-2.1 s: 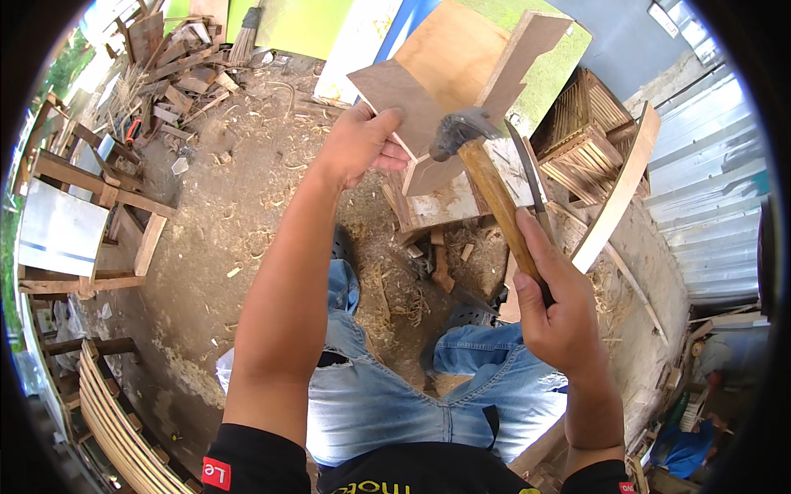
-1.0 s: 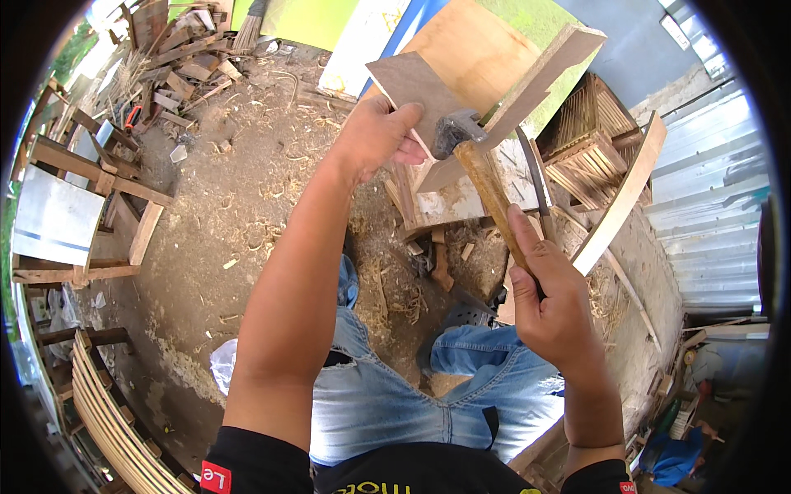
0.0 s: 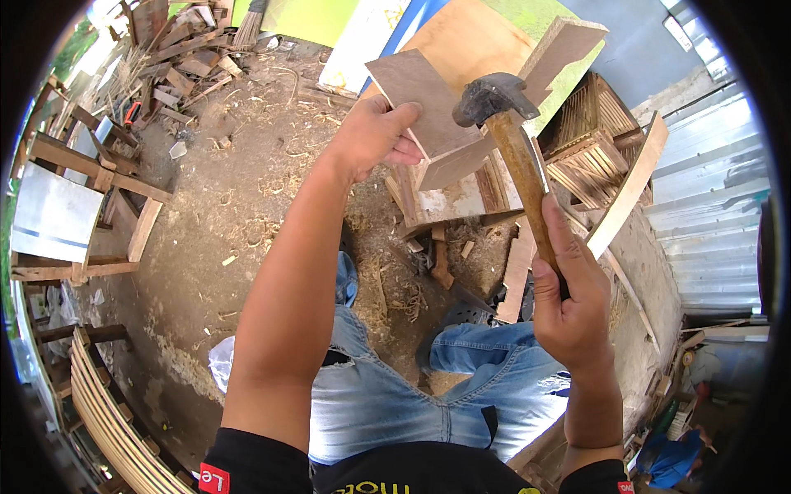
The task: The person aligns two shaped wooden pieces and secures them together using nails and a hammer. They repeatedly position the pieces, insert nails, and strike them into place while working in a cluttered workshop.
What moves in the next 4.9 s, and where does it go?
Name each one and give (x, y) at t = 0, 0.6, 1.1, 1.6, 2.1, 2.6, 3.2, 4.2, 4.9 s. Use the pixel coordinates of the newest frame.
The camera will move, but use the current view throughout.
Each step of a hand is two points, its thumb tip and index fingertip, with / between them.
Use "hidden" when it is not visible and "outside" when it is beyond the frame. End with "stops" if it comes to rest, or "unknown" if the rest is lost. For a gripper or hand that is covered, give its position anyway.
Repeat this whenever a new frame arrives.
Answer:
claw hammer with wooden handle: (524, 175) (526, 169) (508, 165) (477, 176) (495, 174) (481, 181) (514, 140) (491, 154) (500, 164)
joined plywood assembly: (463, 136) (463, 131) (462, 131) (482, 130) (458, 137) (482, 125) (470, 130) (469, 133) (470, 138)
left hand: (420, 106)/(413, 119) (417, 92)/(412, 102) (421, 165)/(425, 147) (426, 166)/(422, 154) (431, 157)/(424, 150) (427, 152)/(417, 148) (436, 154)/(424, 154) stops
right hand: (545, 261)/(546, 199) (547, 249)/(548, 187) (530, 237)/(527, 175) (520, 254)/(508, 190) (529, 250)/(522, 184) (517, 245)/(509, 183) (533, 237)/(526, 167) (528, 240)/(511, 174) (537, 229)/(527, 166)

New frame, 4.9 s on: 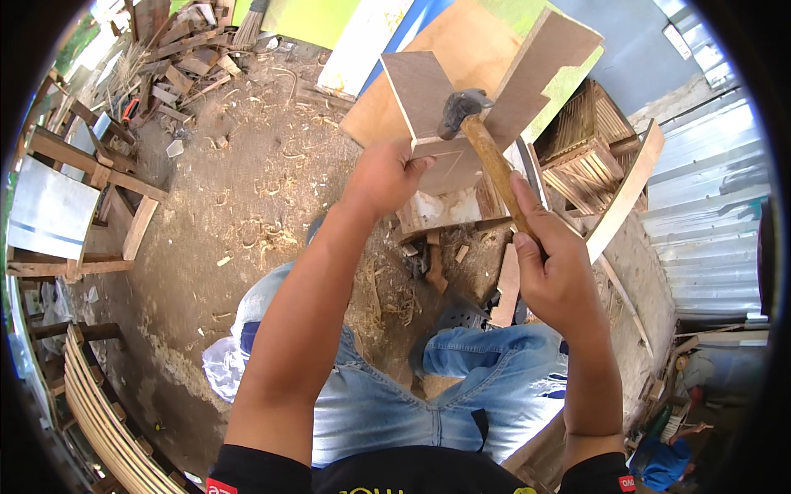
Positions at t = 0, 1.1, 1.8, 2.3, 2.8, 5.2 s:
claw hammer with wooden handle: (497, 170) (553, 190) (507, 190) (509, 198) stops
joined plywood assembly: (467, 143) (433, 92) (422, 115) (431, 142) (411, 135) (417, 134)
left hand: (428, 163)/(418, 158) (405, 98)/(400, 101) (384, 123)/(389, 108) (388, 124)/(404, 107) (433, 175)/(413, 130) (414, 181)/(417, 149)
right hand: (532, 235)/(523, 173) (554, 247)/(566, 203) (506, 223)/(515, 190) (506, 251)/(508, 209) (446, 261)/(456, 231) (592, 238)/(594, 223)

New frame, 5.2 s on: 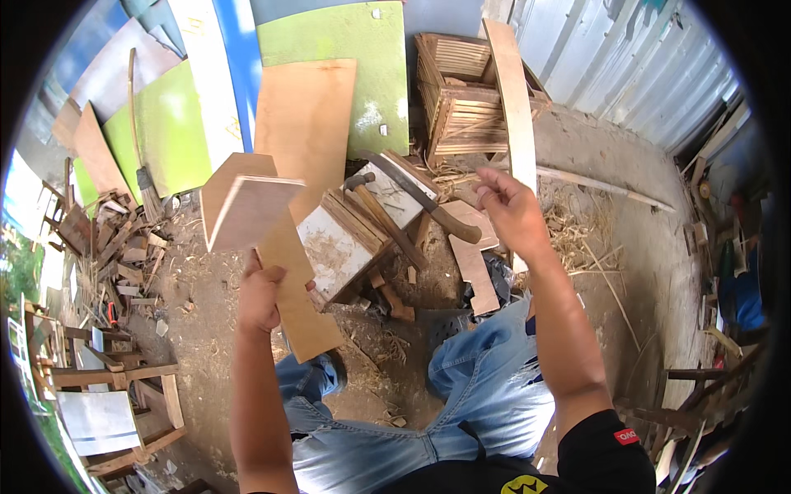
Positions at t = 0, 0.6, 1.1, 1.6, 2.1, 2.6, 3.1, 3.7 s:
joined plywood assembly: (266, 237) (281, 240) (282, 246) (280, 246) (281, 261) (290, 264) stops
notched plywood side piece: (471, 251) (470, 249) (467, 247) (490, 219) (374, 166) (330, 225) stops
left hand: (285, 273)/(277, 244) (291, 275)/(284, 244) (306, 281)/(280, 246) (298, 276)/(271, 248) (304, 288)/(274, 269) (307, 297)/(275, 272) (311, 295)/(281, 271) (307, 296)/(276, 268)
right hand: (478, 192)/(475, 173) (478, 298)/(491, 288) (476, 309)/(491, 293) (517, 280)/(519, 276) (455, 244)/(440, 205) (393, 290)/(382, 254) stops

